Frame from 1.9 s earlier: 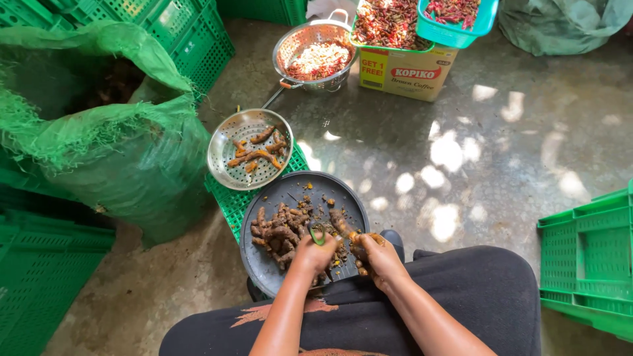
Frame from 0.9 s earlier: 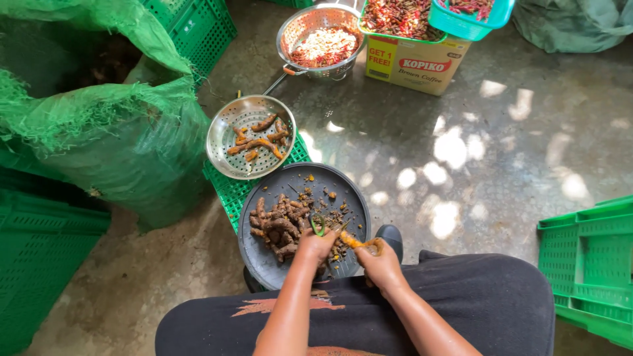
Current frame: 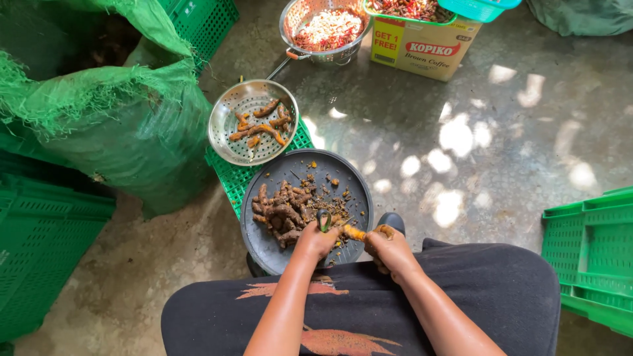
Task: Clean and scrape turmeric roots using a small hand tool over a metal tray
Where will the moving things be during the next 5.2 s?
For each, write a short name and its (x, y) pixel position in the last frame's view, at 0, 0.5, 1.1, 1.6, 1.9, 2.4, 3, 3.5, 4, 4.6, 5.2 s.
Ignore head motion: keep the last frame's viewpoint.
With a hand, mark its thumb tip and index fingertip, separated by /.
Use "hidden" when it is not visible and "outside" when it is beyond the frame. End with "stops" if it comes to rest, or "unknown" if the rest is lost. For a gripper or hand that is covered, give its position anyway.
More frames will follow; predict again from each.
green and black scissors: (324, 227) (324, 227) (332, 235) (322, 228) (301, 210) (303, 211) (312, 216) (327, 228) (322, 222) (306, 205) (293, 205)
long turmeric root with a bulbous end: (364, 236) (364, 230) (360, 226) (356, 233) (360, 235) (359, 231) (356, 225) (347, 230) (349, 232) (345, 238) (350, 230)
left hand: (337, 231)/(336, 225) (344, 228)/(335, 216) (347, 238)/(344, 245) (334, 233)/(325, 223) (312, 217)/(301, 208) (319, 217)/(305, 205) (326, 223)/(315, 209) (336, 232)/(322, 216) (334, 227)/(319, 214) (315, 211)/(302, 203) (310, 214)/(292, 206)
right hand: (364, 239)/(365, 241) (367, 233)/(366, 235) (369, 223)/(367, 233) (365, 231)/(363, 236) (368, 234)/(366, 237) (369, 229)/(367, 232) (368, 213)/(360, 227) (345, 240)/(344, 236) (346, 246)/(347, 242) (340, 255)/(346, 244) (349, 242)/(351, 232)

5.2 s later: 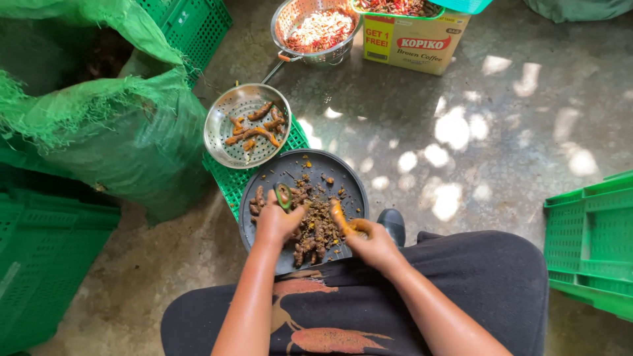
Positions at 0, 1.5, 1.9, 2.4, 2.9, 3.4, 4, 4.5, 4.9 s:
green and black scissors: (288, 204) (290, 203) (286, 207) (292, 208) (294, 210) (303, 212) (293, 203) (312, 222) (286, 209)
left hand: (304, 213)/(287, 205) (311, 210)/(297, 204) (305, 216)/(291, 213) (310, 216)/(301, 211) (308, 216)/(297, 210) (313, 217)/(302, 209) (303, 213)/(289, 204) (327, 228)/(313, 217) (304, 216)/(291, 211)
right hand: (345, 238)/(347, 228) (355, 234)/(347, 235) (357, 230)/(347, 229) (350, 241)/(339, 231) (340, 247)/(334, 234) (340, 243)/(339, 233) (339, 249)/(336, 229) (350, 226)/(346, 222) (344, 228)/(341, 227)

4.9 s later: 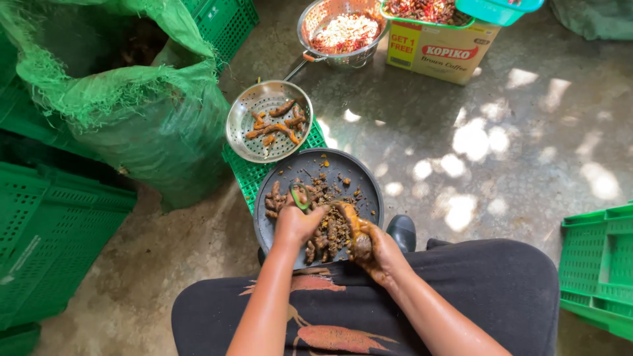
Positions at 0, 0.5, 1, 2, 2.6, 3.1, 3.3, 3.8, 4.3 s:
green and black scissors: (304, 203) (300, 204) (289, 206) (282, 207) (299, 212) (301, 210) (305, 206) (290, 207) (297, 210)
left hand: (320, 211)/(308, 205) (321, 212)/(306, 209) (317, 209)/(307, 214) (308, 209)/(296, 217) (323, 216)/(307, 212) (323, 217)/(308, 212) (327, 210)/(314, 205) (314, 208)/(301, 204) (313, 210)/(303, 206)
right hand: (359, 226)/(356, 226) (359, 231)/(355, 231) (357, 233)/(352, 227) (359, 228)/(354, 227) (361, 224)/(356, 223) (357, 234)/(351, 234) (368, 228)/(358, 226) (363, 224)/(350, 237) (353, 237)/(348, 241)

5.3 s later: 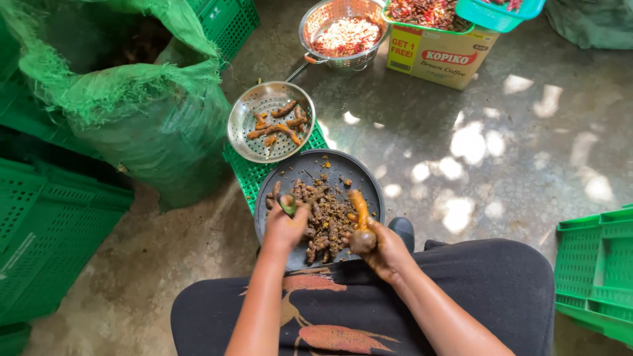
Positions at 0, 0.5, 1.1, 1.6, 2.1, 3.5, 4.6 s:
green and black scissors: (289, 210) (313, 231) (299, 242) (311, 241) (322, 241) (331, 248) (330, 254)
long turmeric root with a bulbous end: (362, 222) (350, 207) (357, 229) (362, 243) (366, 248) (366, 255) (368, 240)
left hand: (307, 206)/(300, 202) (326, 233)/(323, 228) (333, 224)/(323, 214) (337, 236)/(337, 213) (340, 238)/(346, 219) (332, 251)/(343, 222) (337, 245)/(340, 215)
right hand: (367, 217)/(356, 218) (361, 204)/(349, 199) (354, 225)/(353, 198) (349, 228)/(345, 198) (345, 232)/(351, 211) (362, 221)/(342, 214) (367, 209)/(352, 199)

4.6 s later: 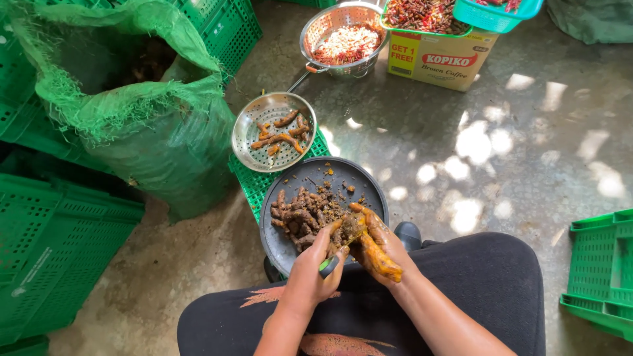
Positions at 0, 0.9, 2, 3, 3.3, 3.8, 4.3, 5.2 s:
green and black scissors: (331, 263) (336, 262) (336, 251) (321, 254) (329, 262) (328, 258) (328, 265) (322, 260)
long turmeric root with a bulbous end: (370, 247) (374, 258) (375, 261) (362, 246) (366, 249) (366, 251) (363, 245) (362, 234)
left hand: (339, 254)/(340, 224) (343, 254)/(348, 223) (348, 242)/(345, 235) (340, 244)/(345, 215) (341, 247)/(348, 225) (344, 250)/(354, 224) (340, 249)/(348, 228) (340, 245)/(339, 214)
right hand: (368, 217)/(353, 206) (361, 233)/(352, 220) (360, 220)/(349, 223) (350, 246)/(355, 207) (352, 240)/(357, 210) (352, 245)/(351, 213) (347, 235)/(357, 214) (342, 235)/(348, 206)

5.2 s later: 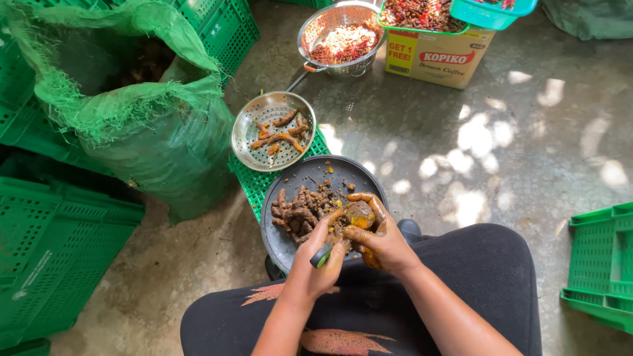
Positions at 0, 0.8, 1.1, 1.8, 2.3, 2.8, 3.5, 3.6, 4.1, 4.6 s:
green and black scissors: (324, 255) (312, 250) (310, 246) (315, 251) (317, 248) (317, 246) (316, 247) (316, 249) (304, 246) (308, 252)
left hand: (342, 240)/(341, 210) (344, 247)/(352, 219) (353, 230)/(353, 222) (345, 241)/(350, 227) (351, 233)/(355, 220) (341, 232)/(347, 214) (338, 238)/(343, 225) (338, 235)/(342, 220) (332, 244)/(331, 231) (341, 244)/(342, 210)
right hand: (345, 230)/(350, 201) (346, 243)/(348, 214) (342, 230)/(350, 215) (346, 228)/(353, 214) (344, 223)/(350, 212) (339, 221)/(344, 207) (343, 231)/(350, 209) (342, 229)/(352, 209) (340, 241)/(343, 230) (350, 241)/(342, 223)

